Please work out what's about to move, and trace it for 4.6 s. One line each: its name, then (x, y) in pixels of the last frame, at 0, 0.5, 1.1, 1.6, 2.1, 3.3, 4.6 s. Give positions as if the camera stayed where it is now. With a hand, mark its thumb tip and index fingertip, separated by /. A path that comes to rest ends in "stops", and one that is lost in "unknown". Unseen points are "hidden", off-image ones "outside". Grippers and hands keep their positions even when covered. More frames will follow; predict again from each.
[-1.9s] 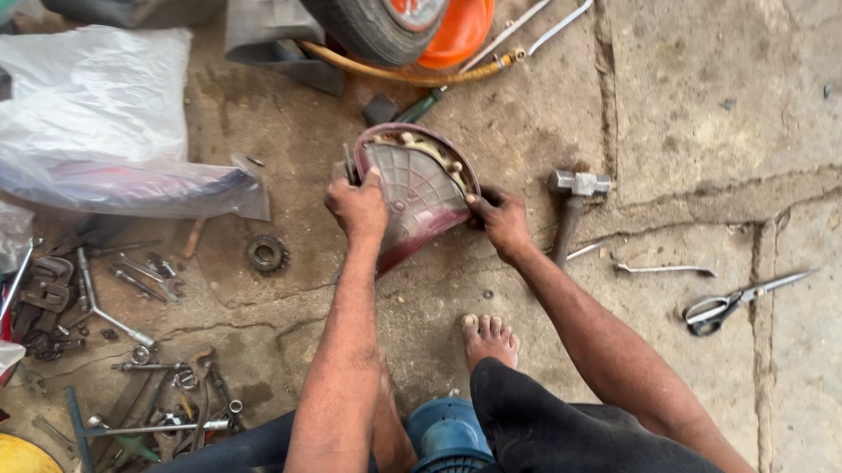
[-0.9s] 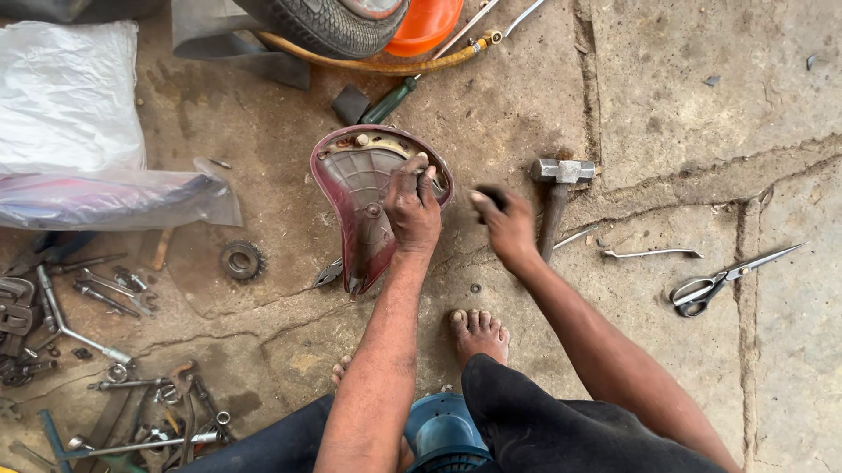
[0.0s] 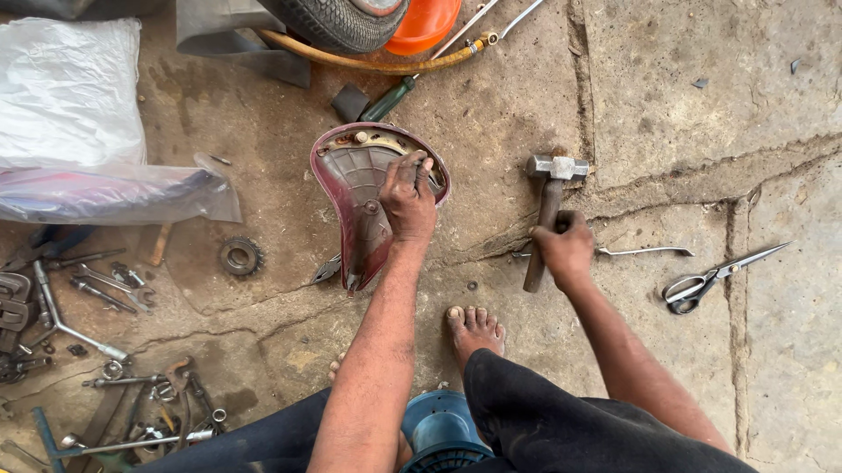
maroon bicycle saddle: (370, 196) (372, 195) (370, 197) (363, 216) (359, 217) (368, 217) (374, 213)
wooden-handled hammer: (553, 197) (502, 195) (478, 174) (542, 184) (543, 180) (543, 180) (558, 184)
left hand: (428, 163)/(422, 156) (432, 174)/(429, 155) (435, 169)/(434, 154) (436, 197)/(403, 154) (418, 206)/(394, 174) (408, 196)/(405, 190) (431, 182)/(425, 174)
right hand: (537, 231)/(556, 217) (502, 212)/(494, 196) (483, 219)/(495, 167) (504, 198)/(511, 193) (414, 200)/(423, 186) (440, 208)/(433, 214) (541, 211)/(549, 194)

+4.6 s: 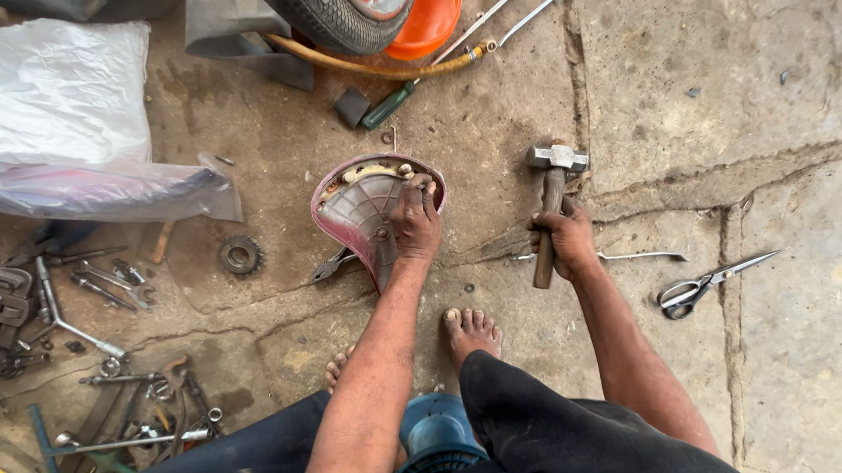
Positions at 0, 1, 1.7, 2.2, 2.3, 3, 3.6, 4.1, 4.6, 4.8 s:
wooden-handled hammer: (554, 188) (467, 207) (508, 194) (511, 188) (504, 193) (472, 205) (530, 204) stops
thin metal punch: hidden hidden hidden hidden hidden hidden (388, 183) (407, 174) hidden hidden
left hand: (430, 185)/(424, 177) (439, 189)/(437, 172) (428, 180)/(420, 178) (436, 179)/(429, 174) (441, 179)/(435, 172) (441, 181)/(437, 171) (393, 176)/(395, 171) (415, 170)/(412, 168) (424, 177)/(419, 175) (426, 176)/(423, 173)
right hand: (537, 215)/(546, 199) (479, 234)/(488, 187) (503, 237)/(523, 194) (506, 234)/(532, 190) (500, 241)/(523, 192) (486, 240)/(494, 193) (529, 228)/(540, 211) (524, 229)/(541, 210) (519, 229)/(537, 199) (517, 231)/(544, 201)

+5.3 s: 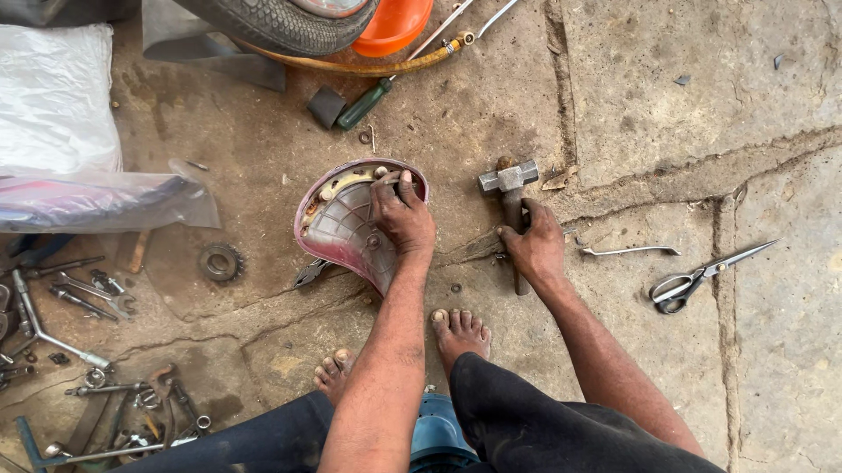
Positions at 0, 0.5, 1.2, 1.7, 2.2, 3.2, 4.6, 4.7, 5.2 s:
maroon bicycle saddle: (358, 218) (358, 217) (364, 219) (359, 218) (358, 219) (358, 219) (349, 216) (349, 213) (372, 148)
wooden-handled hammer: (512, 205) (512, 202) (481, 192) (504, 192) (494, 193) (501, 212) stops
left hand: (406, 172)/(398, 178) (416, 177)/(411, 168) (408, 178)/(408, 174) (405, 178)/(400, 176) (422, 182)/(419, 169) (414, 186)/(411, 173) (407, 227)/(379, 210) (388, 240)/(379, 220) (384, 194)/(395, 188)
right hand: (504, 231)/(527, 201) (501, 225)/(506, 217) (474, 241)/(500, 188) (492, 235)/(518, 191) (489, 243)/(517, 189) (467, 246)/(474, 189) (448, 191)/(452, 176) (436, 183)/(424, 164) (468, 184)/(461, 167)

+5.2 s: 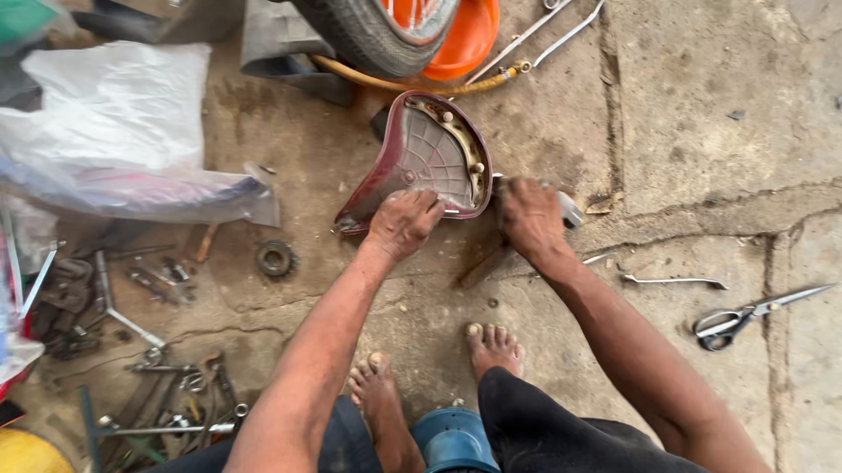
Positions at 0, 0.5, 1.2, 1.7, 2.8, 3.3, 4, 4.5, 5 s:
maroon bicycle saddle: (424, 163) (437, 158) (468, 151) (464, 158) stops
wooden-handled hammer: (533, 230) (533, 230) (533, 230) (533, 230) (558, 232) stops
thin metal punch: (445, 212) (464, 209) hidden hidden hidden hidden hidden hidden hidden
left hand: (430, 207)/(441, 202) (445, 205)/(453, 202) (500, 193)/(490, 182) (510, 167)/(506, 160) (524, 183)/(525, 167) (521, 178)/(520, 166) (531, 181)/(526, 171) stops
right hand: (512, 203)/(505, 186) (495, 195)/(487, 201) (541, 170)/(537, 170) (530, 172)/(530, 174) (567, 223)/(568, 222) (532, 244)/(554, 248) stops

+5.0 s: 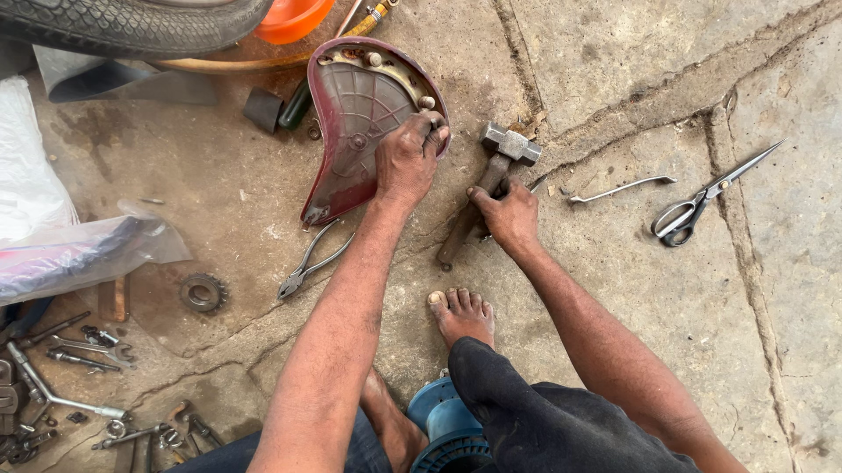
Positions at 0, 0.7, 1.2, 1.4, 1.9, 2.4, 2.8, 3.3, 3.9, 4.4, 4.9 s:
maroon bicycle saddle: (367, 126) (369, 124) (375, 125) (375, 124) (372, 122) (370, 120) (371, 121) (355, 120) (353, 117) (350, 119) (391, 226)
wooden-handled hammer: (495, 175) (544, 153) (522, 176) (494, 160) (520, 153) (522, 151) (485, 179) (494, 147) (529, 185) (519, 200) (519, 200)
thin metal punch: hidden (443, 136) hidden hidden hidden hidden hidden hidden hidden (420, 219) (411, 249)
left hand: (445, 132)/(439, 121) (448, 141)/(447, 127) (448, 142)/(449, 132) (443, 134)/(448, 127) (442, 124)/(433, 118) (446, 131)/(438, 124) (441, 137)/(446, 136) (426, 125)/(435, 124) (381, 116)/(387, 106) (406, 178)/(404, 155) (359, 190)/(371, 151)
right hand: (472, 191)/(496, 195) (511, 197)/(549, 144) (505, 215)/(520, 162) (490, 198)/(513, 146) (509, 186)/(530, 147) (511, 191)/(538, 148) (487, 219)/(508, 169) (491, 194)/(514, 149) (527, 204)/(531, 192) (564, 174)/(568, 142) outside

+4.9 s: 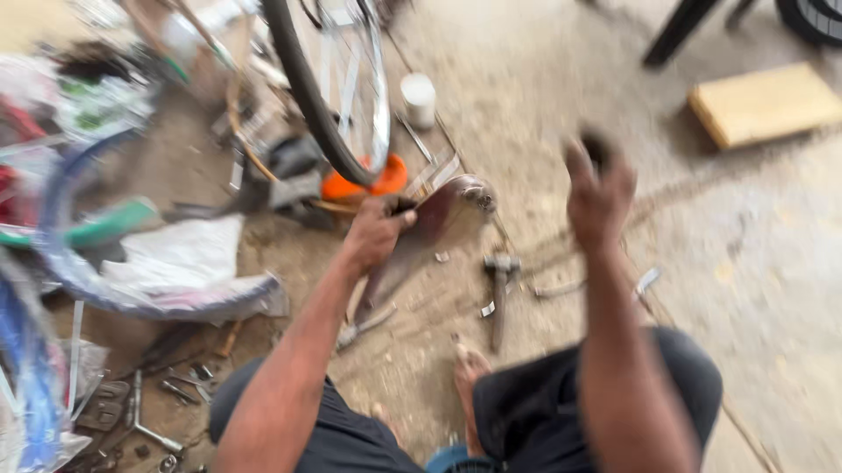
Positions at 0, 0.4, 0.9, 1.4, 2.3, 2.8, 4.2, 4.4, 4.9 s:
maroon bicycle saddle: (424, 239) (386, 253) (376, 240) (371, 256) (331, 249) (241, 210) (377, 288) (376, 311) (404, 301)
small silver metal ring: hidden hidden hidden hidden (433, 251) (433, 251) (439, 253) (415, 244) hidden
metal pliers: (359, 328) hidden hidden hidden (395, 325) (420, 316) stops
left hand: (413, 216)/(419, 206) (350, 245)/(340, 233) (399, 279)/(351, 220) (322, 234)/(322, 226) (280, 224)/(285, 221) (166, 240)/(186, 232) (357, 303)/(348, 310) (346, 321)/(339, 332) (354, 300)/(364, 319)
right hand: (569, 142)/(584, 125) (454, 200)/(431, 197) (398, 211)/(389, 203) (400, 302)/(388, 298) (398, 331)/(404, 324) (407, 292)/(408, 291) (434, 268)/(440, 258) (408, 253)/(414, 248) (377, 235)/(390, 227)

